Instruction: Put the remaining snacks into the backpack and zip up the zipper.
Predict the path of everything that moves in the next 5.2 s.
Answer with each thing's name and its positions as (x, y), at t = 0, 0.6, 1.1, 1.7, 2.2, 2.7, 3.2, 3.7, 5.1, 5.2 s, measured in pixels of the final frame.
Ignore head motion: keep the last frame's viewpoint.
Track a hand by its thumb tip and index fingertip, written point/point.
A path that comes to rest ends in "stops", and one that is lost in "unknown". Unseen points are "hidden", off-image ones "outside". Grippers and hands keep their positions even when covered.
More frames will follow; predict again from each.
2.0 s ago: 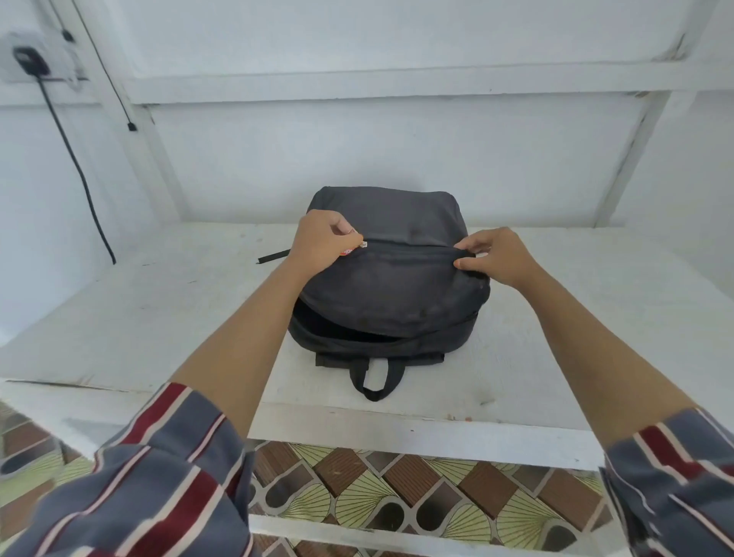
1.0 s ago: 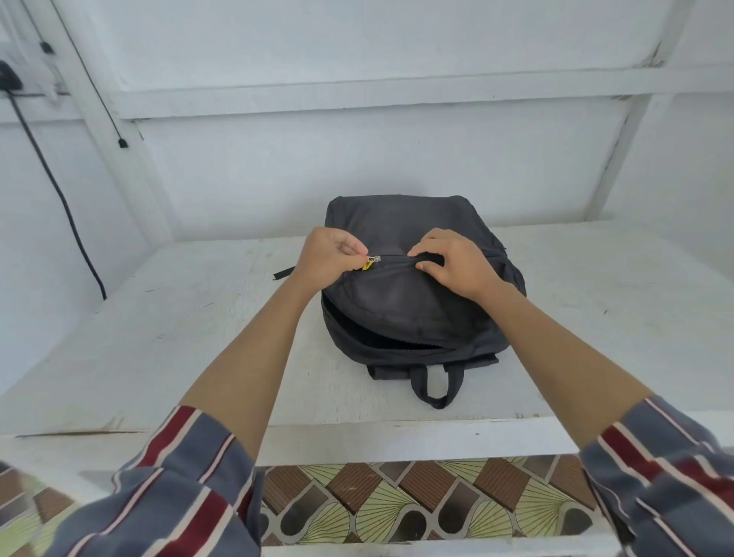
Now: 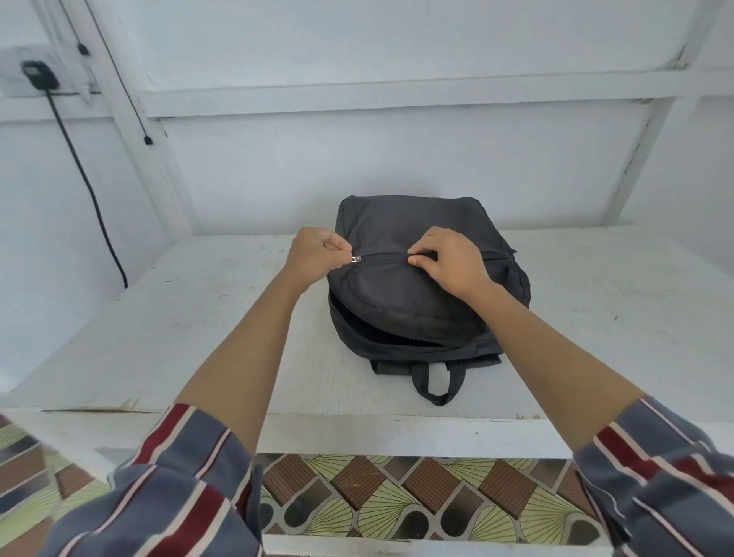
left hand: (345, 258)/(350, 252) (454, 270)/(466, 259) (527, 278)/(529, 269) (523, 282)/(522, 273) (522, 289)/(522, 286) (512, 347)/(509, 330) (494, 327)/(474, 335) (409, 331)/(393, 343) (317, 275)/(312, 285) (315, 270)/(311, 279)
right hand: (411, 255)/(409, 254) (516, 261)/(498, 248) (533, 287)/(513, 271) (520, 287)/(515, 276) (536, 310)/(539, 301) (514, 336)/(531, 332) (493, 340)/(495, 329) (502, 331)/(508, 328) (386, 334)/(393, 341) (387, 336)/(394, 341)

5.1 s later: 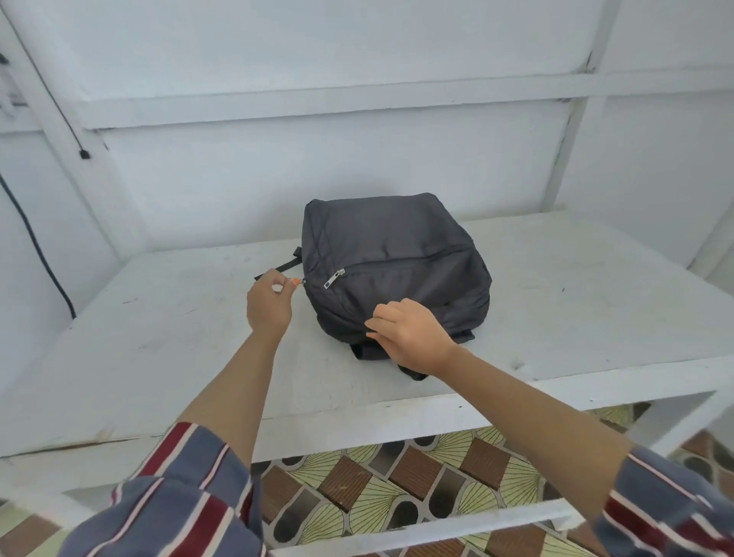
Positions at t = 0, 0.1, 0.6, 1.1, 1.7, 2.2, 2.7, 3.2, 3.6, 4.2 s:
dark gray backpack: (393, 271) (393, 270) (394, 272) (398, 275) (399, 273) (400, 272) (403, 215) (382, 149) (377, 144) (374, 142)
left hand: (293, 278)/(289, 288) (290, 273)/(287, 282) (314, 276)/(316, 267) (319, 337)/(326, 312) (328, 350)/(338, 325) (343, 318)/(348, 313) (322, 194)/(329, 196) (313, 84)/(320, 94) (316, 72)/(324, 71) (324, 127)/(317, 111)
right hand: (369, 325)/(375, 331) (370, 327)/(376, 331) (394, 299)/(384, 294) (516, 301)/(502, 283) (485, 334)/(473, 311) (483, 309)/(478, 307) (483, 192)/(473, 186) (453, 86)/(446, 73) (435, 68)/(431, 65) (433, 93)/(447, 71)

